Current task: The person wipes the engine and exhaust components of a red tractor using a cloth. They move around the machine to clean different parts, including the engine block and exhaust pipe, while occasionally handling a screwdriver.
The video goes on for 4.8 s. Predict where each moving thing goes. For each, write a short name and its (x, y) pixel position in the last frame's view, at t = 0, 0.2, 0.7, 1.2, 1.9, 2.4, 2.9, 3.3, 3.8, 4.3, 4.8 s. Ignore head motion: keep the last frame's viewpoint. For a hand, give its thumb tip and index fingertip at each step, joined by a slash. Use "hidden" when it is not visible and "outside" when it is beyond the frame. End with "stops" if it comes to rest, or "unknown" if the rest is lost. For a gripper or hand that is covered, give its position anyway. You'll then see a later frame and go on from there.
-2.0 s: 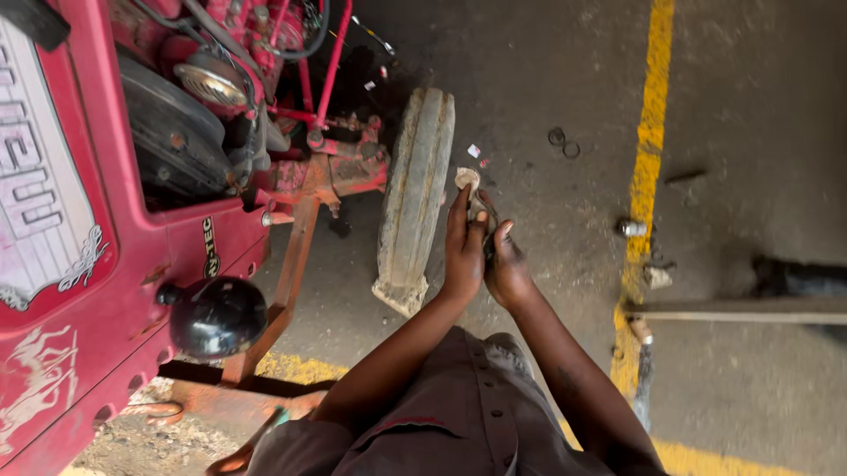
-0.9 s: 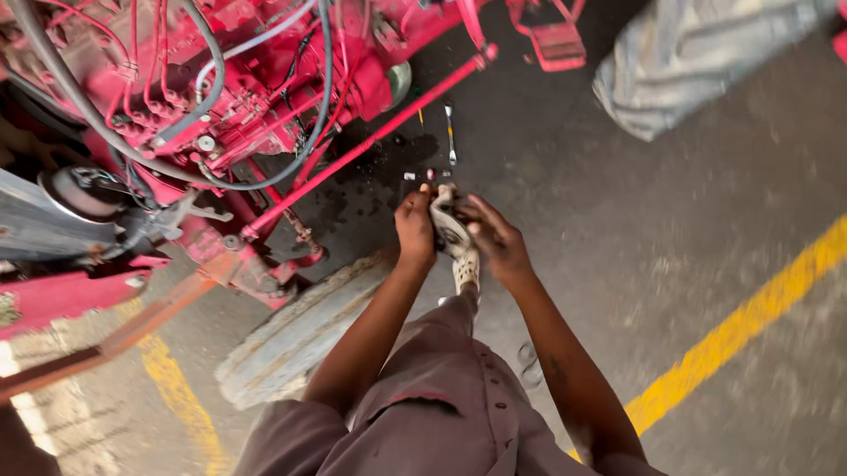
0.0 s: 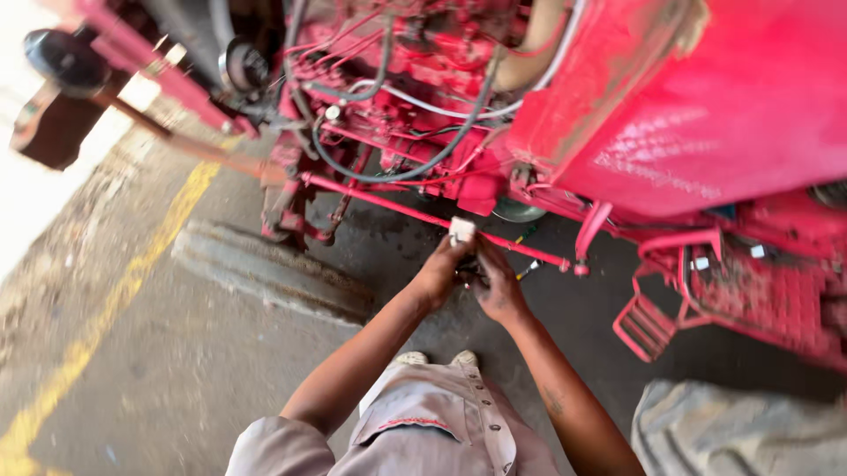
grease-stained black and white cloth: (463, 245) (471, 241) (483, 66) (433, 16) (434, 19) (412, 11) (426, 3) (434, 28) (494, 66) (486, 61) (491, 69)
long metal bolt with red head: hidden hidden hidden hidden hidden hidden hidden outside (423, 14) (420, 7) outside
left hand: (464, 235)/(473, 231) (470, 232)/(482, 246) (427, 216)/(447, 221) (389, 134)/(409, 153) (384, 102)/(396, 101) (325, 106)/(334, 103) (353, 84)/(365, 78) (389, 28)/(392, 20) (422, 13)/(425, 4) outside outside
right hand: (465, 274)/(473, 233) (476, 263)/(477, 227) (478, 95)/(487, 76) (437, 48)/(423, 12) (420, 59)/(411, 26) (368, 30)/outside (416, 24)/outside (444, 54)/(432, 13) (487, 78)/(502, 50) (480, 71)/(493, 48) (483, 78)/(497, 57)

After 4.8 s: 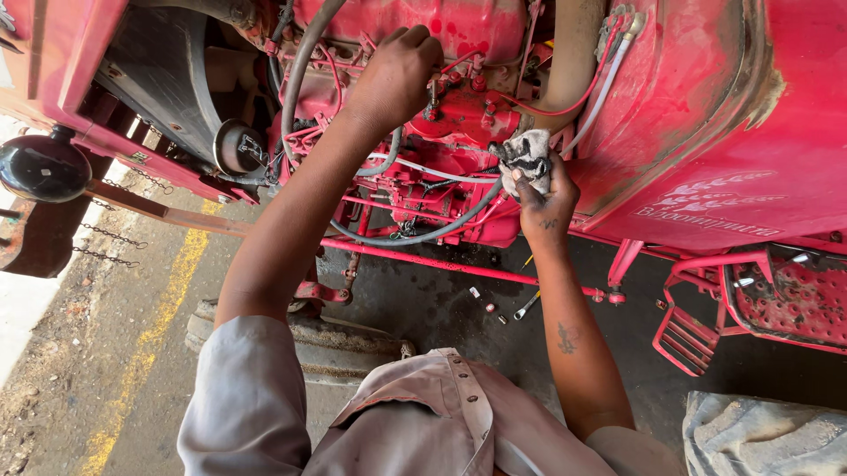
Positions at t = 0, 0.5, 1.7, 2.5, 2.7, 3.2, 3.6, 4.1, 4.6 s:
grease-stained black and white cloth: (525, 161) (524, 162) (433, 178) (474, 248) (466, 240) (425, 272) (435, 285) (482, 282) (507, 282)
long metal bolt with red head: (433, 90) (424, 54) (404, 184) (408, 229) (399, 243) (404, 248) (419, 258) (468, 262) (496, 263)
left hand: (422, 74)/(431, 63) (418, 20)/(418, 13) (424, 179)/(420, 169) (414, 230)/(405, 221) (399, 243)/(392, 234) (394, 248)/(398, 234) (407, 254)/(414, 239) (457, 258)/(467, 243) (485, 257)/(494, 244)
right hand: (517, 172)/(530, 148) (516, 172)/(528, 155) (425, 195)/(433, 160) (484, 246)/(487, 234) (461, 249)/(468, 230) (418, 266)/(413, 246) (424, 275)/(420, 251) (466, 278)/(468, 257) (493, 279)/(494, 259)

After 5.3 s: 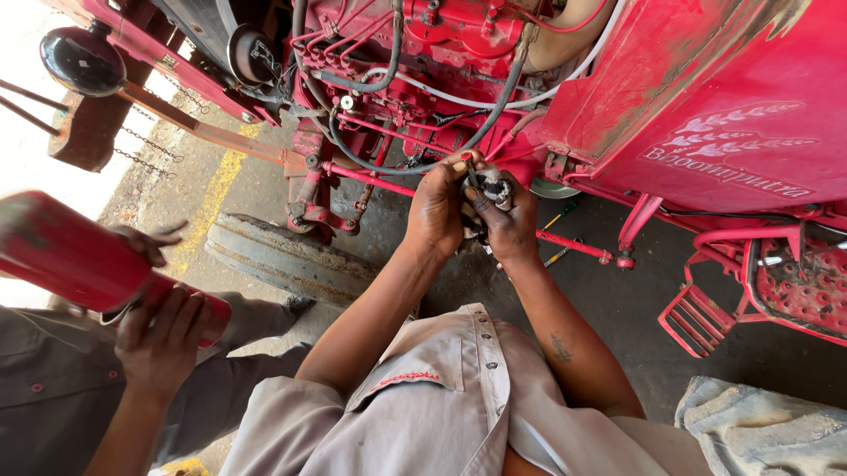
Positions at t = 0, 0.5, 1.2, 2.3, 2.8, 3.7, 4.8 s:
grease-stained black and white cloth: (490, 198) (504, 158) (555, 161) (516, 145) (554, 124) (520, 179) (494, 1)
long metal bolt with red head: (471, 173) (486, 126) (529, 113) (502, 93) (520, 131) hidden (372, 170)
left hand: (462, 166)/(476, 161) (471, 119)/(490, 97) (521, 102)/(533, 87) (496, 99)/(519, 91) (515, 143)/(510, 130) (507, 190)/(504, 181) (377, 183)/(371, 182)
right hand: (471, 190)/(475, 178) (483, 152)/(490, 148) (520, 142)/(545, 149) (498, 126)/(505, 116) (562, 140)/(561, 124) (525, 199)/(526, 174) (437, 43)/(443, 21)

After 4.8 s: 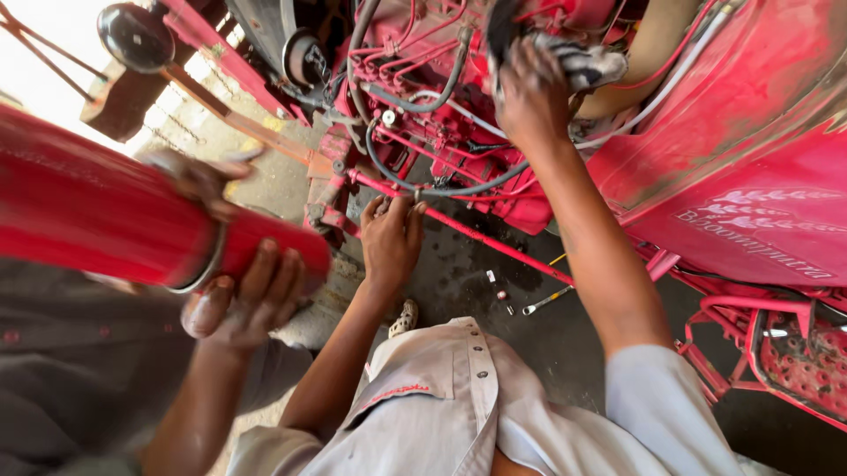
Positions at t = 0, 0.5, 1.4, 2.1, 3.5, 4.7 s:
grease-stained black and white cloth: (556, 56) (560, 57) (491, 35) (542, 35) (509, 27) (528, 115)
long metal bolt with red head: (417, 194) (420, 198) (406, 200) (467, 70) outside (527, 60)
left hand: (421, 208)/(414, 206) (427, 198)/(420, 206) (412, 212)/(408, 214) (474, 86)/(466, 85) (472, 1)/(465, 7) (519, 68)/(514, 81)
right hand: (495, 84)/(504, 65) (502, 84)/(508, 62) (486, 70)/(496, 60) (532, 80)/(510, 55) (513, 38)/(503, 25) (556, 36)/(550, 43)

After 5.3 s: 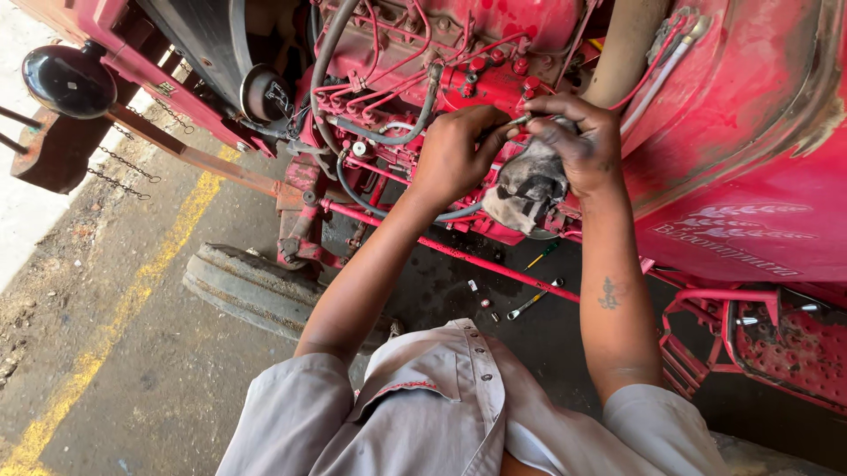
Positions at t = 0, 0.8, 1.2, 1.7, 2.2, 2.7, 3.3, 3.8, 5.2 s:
grease-stained black and white cloth: (527, 188) (494, 142) (517, 158) (483, 61) (487, 82) (496, 85) (501, 78) (510, 93) (480, 295)
long metal bolt with red head: (517, 122) hidden hidden (415, 122) (404, 132) (393, 149) (435, 119) (439, 98) (475, 67)
left hand: (516, 129)/(505, 123) (510, 146)/(507, 136) (512, 131)/(504, 129) (411, 130)/(409, 146) (396, 135)/(394, 152) (387, 151)/(389, 170) (431, 122)/(434, 134) (429, 105)/(433, 114) (479, 47)/(470, 43)
right hand: (540, 119)/(536, 110) (540, 152)/(531, 128) (550, 120)/(550, 110) (463, 99)/(465, 57) (477, 122)/(452, 97) (494, 123)/(492, 100) (495, 129)/(479, 95) (465, 98)/(454, 71) (507, 294)/(489, 282)

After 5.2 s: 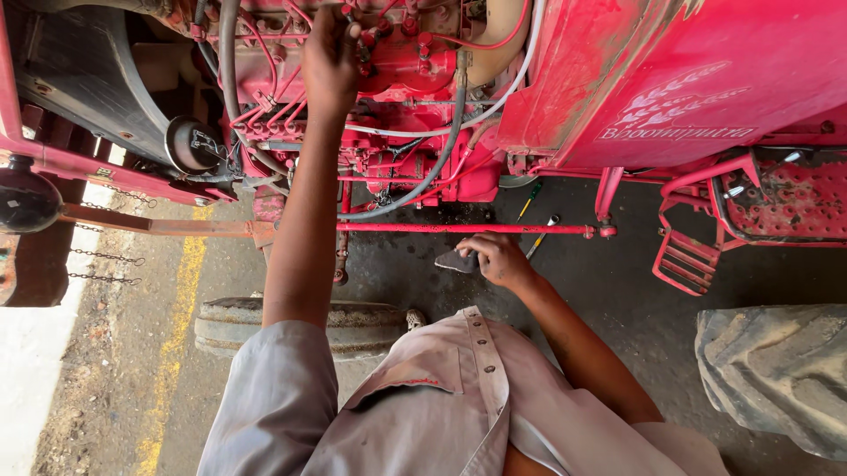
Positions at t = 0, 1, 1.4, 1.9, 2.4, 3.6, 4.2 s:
grease-stained black and white cloth: (458, 260) (465, 271) (421, 187) (410, 218) (433, 229) (438, 237) (453, 119)
long metal bolt with red head: (423, 53) (423, 53) (425, 45) (420, 46) (420, 34) (418, 26) (419, 37)
left hand: (356, 25)/(347, 25) (366, 39)/(358, 23) (415, 56)/(424, 43) (420, 53)/(425, 45) (409, 16)/(417, 3) (404, 5)/outside (406, 19)/(406, 11)
right hand: (483, 251)/(461, 246) (492, 257)/(473, 247) (446, 139)/(435, 119) (430, 169)/(419, 152) (453, 187)/(442, 180) (457, 195)/(447, 188) (456, 72)/(456, 67)

